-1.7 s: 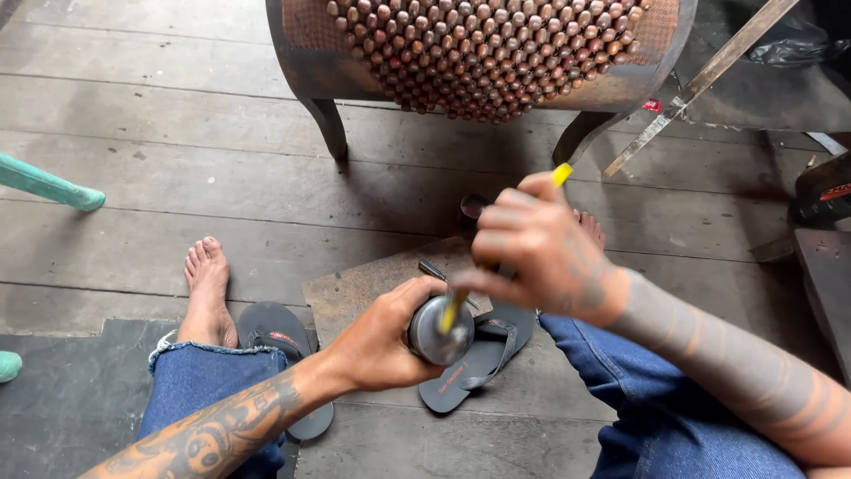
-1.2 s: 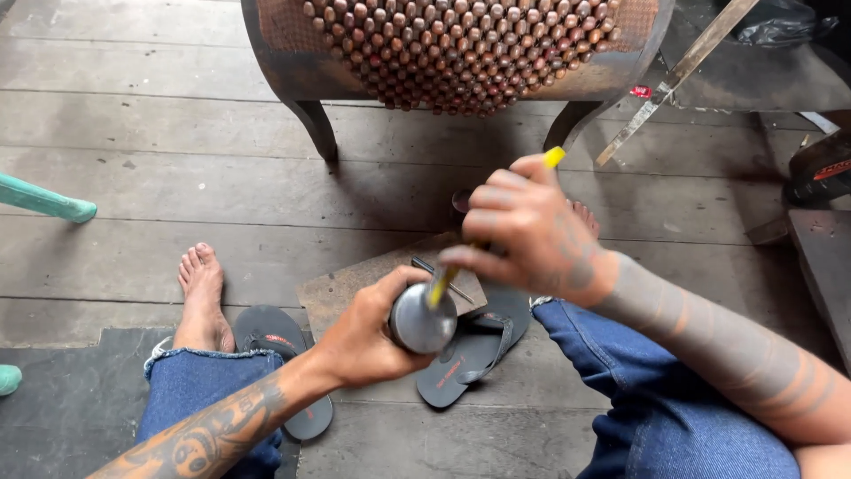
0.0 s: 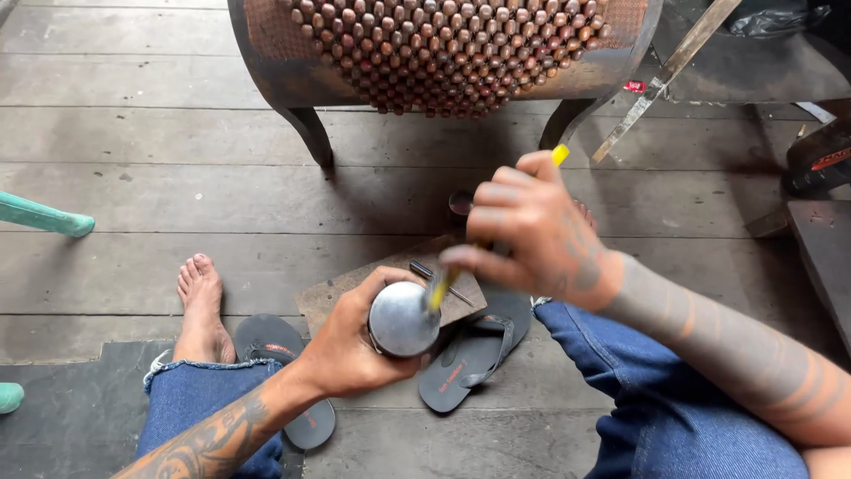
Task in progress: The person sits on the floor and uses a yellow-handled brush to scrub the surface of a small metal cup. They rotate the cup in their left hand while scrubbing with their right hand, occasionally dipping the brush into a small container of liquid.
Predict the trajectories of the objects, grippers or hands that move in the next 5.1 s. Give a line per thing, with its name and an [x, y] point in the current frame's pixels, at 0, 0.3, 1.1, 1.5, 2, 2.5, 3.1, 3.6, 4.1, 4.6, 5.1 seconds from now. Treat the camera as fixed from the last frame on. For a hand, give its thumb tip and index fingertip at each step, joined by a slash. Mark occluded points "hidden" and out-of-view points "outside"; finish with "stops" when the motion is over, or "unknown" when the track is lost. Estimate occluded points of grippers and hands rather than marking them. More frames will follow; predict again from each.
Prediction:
small round metal cup (piston-like): [403, 319] [402, 328] [400, 324] [397, 325] [374, 294] [400, 323] [403, 320] [411, 319] [415, 321] [421, 329] [423, 335]
yellow-handled wire brush: [497, 230] [501, 233] [496, 232] [479, 275] [491, 253] [474, 279] [480, 254] [468, 277] [484, 256] [486, 238] [475, 244]
left hand: [427, 357]/[421, 291] [425, 363]/[423, 296] [428, 361]/[424, 294] [419, 359]/[422, 298] [412, 337]/[394, 269] [416, 360]/[424, 294] [422, 354]/[419, 289] [421, 351]/[419, 286] [428, 353]/[423, 286] [429, 362]/[434, 288] [437, 366]/[435, 300]
right hand: [440, 263]/[491, 247] [442, 267]/[492, 253] [441, 272]/[487, 255] [436, 329]/[483, 294] [441, 283]/[489, 265] [429, 329]/[478, 299] [430, 296]/[480, 273] [421, 328]/[471, 299] [427, 292]/[478, 276] [426, 269]/[475, 257] [421, 279]/[471, 264]

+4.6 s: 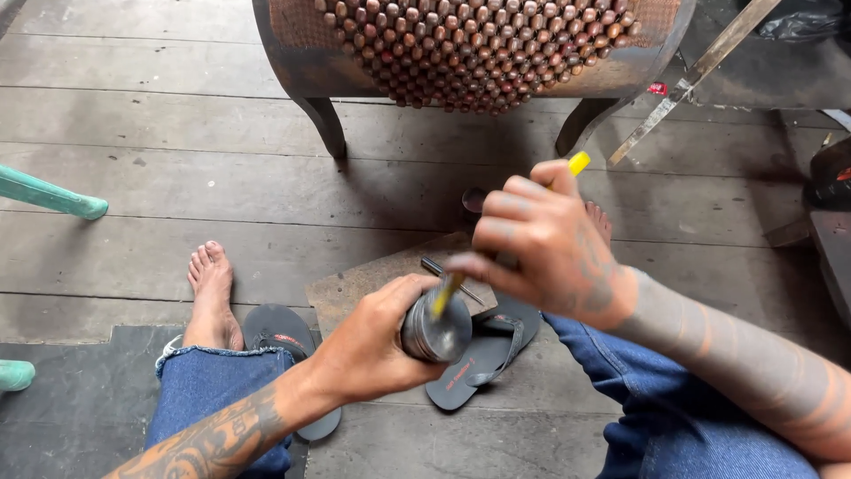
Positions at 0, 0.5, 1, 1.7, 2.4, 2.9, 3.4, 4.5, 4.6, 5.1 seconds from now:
small round metal cup (piston-like): [436, 326] [438, 333] [432, 326] [429, 319] [427, 335] [425, 337] [415, 323] [407, 313] [407, 313] [420, 321]
yellow-handled wire brush: [509, 237] [498, 243] [486, 278] [511, 227] [491, 293] [498, 288] [512, 249] [510, 259] [505, 261] [488, 295]
left hand: [443, 360]/[451, 286] [451, 365]/[452, 298] [457, 364]/[448, 300] [446, 359]/[451, 288] [437, 372]/[453, 304] [434, 362]/[454, 304] [438, 357]/[441, 291] [431, 351]/[434, 281] [433, 351]/[435, 281] [432, 354]/[441, 291]
right hand: [446, 266]/[497, 256] [442, 276]/[492, 263] [437, 326]/[486, 302] [451, 258]/[496, 248] [450, 346]/[483, 317] [452, 343]/[501, 309] [455, 290]/[496, 269] [455, 311]/[501, 281] [457, 316]/[500, 286] [438, 354]/[479, 322]

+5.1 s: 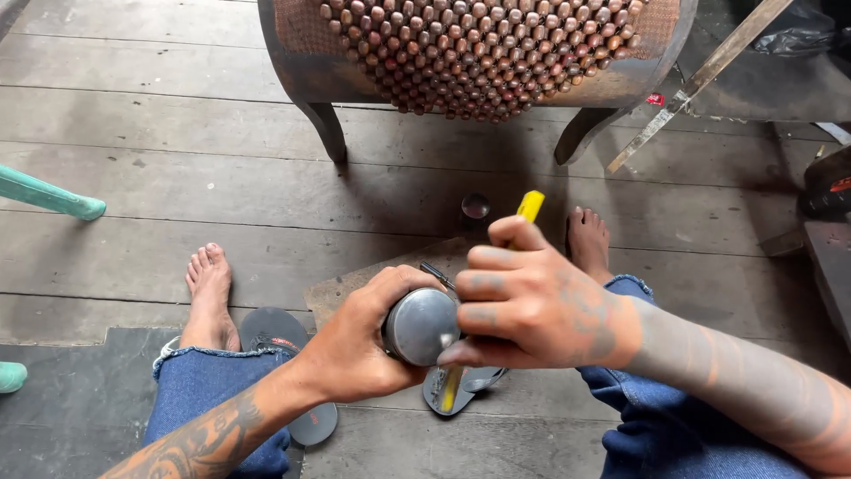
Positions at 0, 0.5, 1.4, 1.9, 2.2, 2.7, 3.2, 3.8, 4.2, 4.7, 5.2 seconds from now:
small round metal cup (piston-like): [422, 326] [426, 325] [428, 337] [430, 328] [430, 330] [420, 317] [415, 313] [402, 299] [378, 295] [285, 320] [227, 336]
yellow-handled wire brush: [491, 301] [504, 258] [482, 292] [499, 266] [497, 279] [520, 239] [516, 229] [510, 252] [501, 241] [516, 296] [428, 293]
left hand: [433, 359]/[443, 296] [433, 362]/[445, 291] [446, 361]/[457, 308] [429, 359]/[448, 298] [443, 357]/[452, 298] [441, 353]/[441, 282] [437, 354]/[439, 280] [427, 341]/[424, 269] [410, 334]/[397, 257] [318, 353]/[294, 280] [271, 364]/[240, 297]
right hand: [441, 360]/[482, 328] [445, 298]/[494, 282] [431, 345]/[470, 316] [439, 304]/[489, 287] [440, 326]/[492, 301] [458, 272]/[506, 260] [455, 257]/[499, 249] [448, 288]/[501, 273] [466, 247]/[500, 258] [501, 319]/[512, 308] [416, 311]/[411, 302]

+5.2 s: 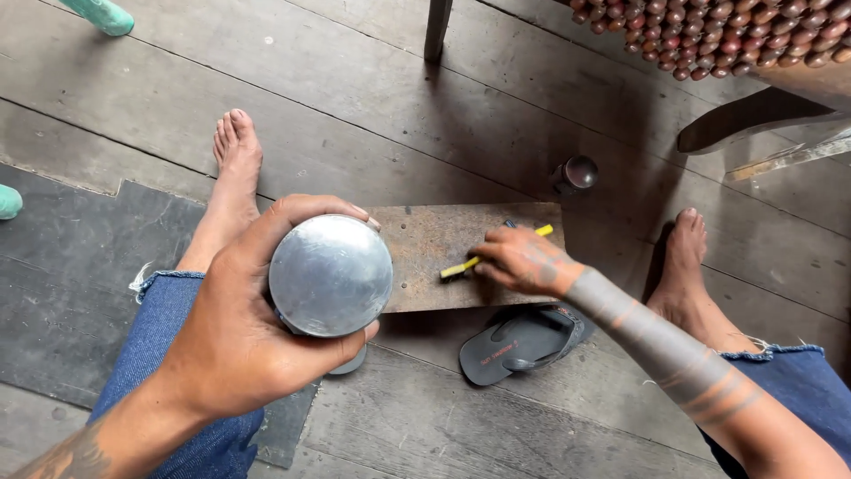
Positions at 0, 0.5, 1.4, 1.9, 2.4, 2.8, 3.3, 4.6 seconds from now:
small round metal cup (piston-like): [330, 275] [340, 273] [455, 312] [609, 421] [623, 417] outside hidden outside
yellow-handled wire brush: [496, 253] [507, 192] [544, 230] [584, 290] [653, 394] outside outside outside
left hand: [374, 324]/[359, 229] [382, 321]/[368, 231] [479, 367]/[478, 258] [567, 454]/[649, 400] [574, 448]/[664, 395] outside unknown
right hand: [478, 269]/[471, 255] [479, 193]/[493, 200] [513, 258]/[510, 256] [589, 296]/[575, 280] unknown

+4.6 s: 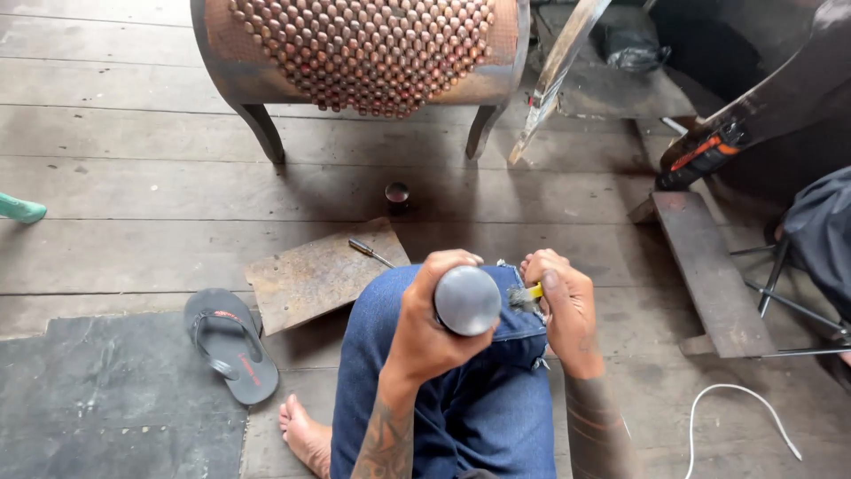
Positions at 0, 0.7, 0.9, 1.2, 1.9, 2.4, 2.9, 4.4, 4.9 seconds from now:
small round metal cup (piston-like): [467, 301] [438, 356] [443, 356] [438, 354] [432, 353] [429, 354] [434, 355] [432, 361] [454, 360]
yellow-handled wire brush: [535, 293] [494, 272] [475, 281] [496, 264] [528, 287] [537, 291] [528, 296] [571, 318] [518, 336]
left hand: [491, 319]/[470, 266] [465, 378]/[443, 318] [466, 380]/[444, 318] [466, 381]/[441, 318] [464, 374]/[439, 317] [463, 371]/[437, 318] [466, 371]/[442, 319] [470, 374]/[438, 322] [477, 378]/[455, 322]
right hand: [552, 269]/[532, 300] [470, 261]/[493, 293] [443, 279]/[475, 300] [455, 263]/[491, 289] [494, 282]/[519, 311] [500, 282]/[528, 311] [500, 280]/[524, 312] [554, 312]/[585, 342] [500, 349]/[534, 333]

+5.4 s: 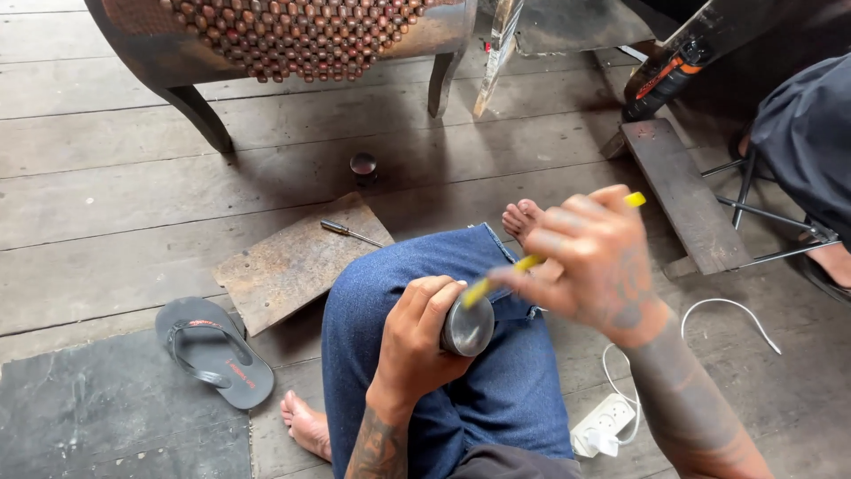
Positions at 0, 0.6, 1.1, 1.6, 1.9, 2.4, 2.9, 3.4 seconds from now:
small round metal cup (piston-like): [467, 323] [470, 328] [466, 324] [464, 332] [452, 342] [439, 341] [435, 337] [457, 340]
yellow-handled wire brush: [552, 249] [531, 292] [538, 293] [532, 311] [555, 293] [553, 301] [548, 310] [542, 332]
left hand: [476, 326]/[462, 286] [477, 324]/[466, 288] [485, 329]/[465, 289] [482, 341]/[462, 296] [473, 354]/[453, 303] [473, 355]/[436, 304] [474, 353]/[430, 300] [483, 352]/[455, 300]
right hand: [478, 300]/[535, 277] [477, 312]/[538, 294] [480, 320]/[542, 304] [487, 342]/[531, 316] [508, 333]/[544, 309] [503, 331]/[543, 316] [509, 334]/[541, 319] [502, 352]/[542, 331]

